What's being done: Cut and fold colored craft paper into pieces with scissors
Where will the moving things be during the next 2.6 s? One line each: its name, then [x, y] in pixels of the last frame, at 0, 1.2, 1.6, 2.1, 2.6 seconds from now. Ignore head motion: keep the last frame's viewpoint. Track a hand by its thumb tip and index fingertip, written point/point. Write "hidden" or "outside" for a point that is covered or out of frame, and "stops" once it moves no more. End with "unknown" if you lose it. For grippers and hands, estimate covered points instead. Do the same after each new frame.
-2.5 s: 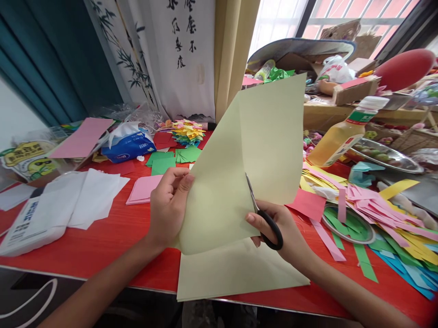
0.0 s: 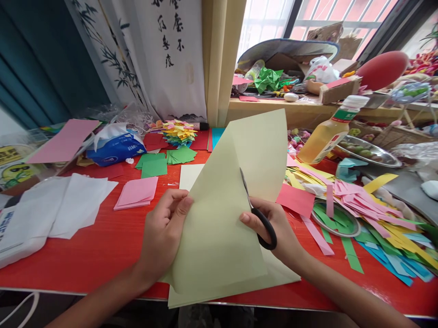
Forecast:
folded pale yellow-green paper sheet: [231, 202] [232, 211] [233, 216] [235, 220] [237, 223]
black-handled scissors: [256, 214] [259, 212] [260, 210] [264, 208] [266, 205]
left hand: [193, 200]/[193, 203] [195, 207]/[192, 215] [197, 212]/[193, 217] [200, 211]/[197, 220] [202, 213]/[199, 222]
right hand: [236, 214]/[250, 224] [237, 213]/[259, 223] [237, 210]/[256, 221] [239, 213]/[263, 220] [240, 208]/[271, 216]

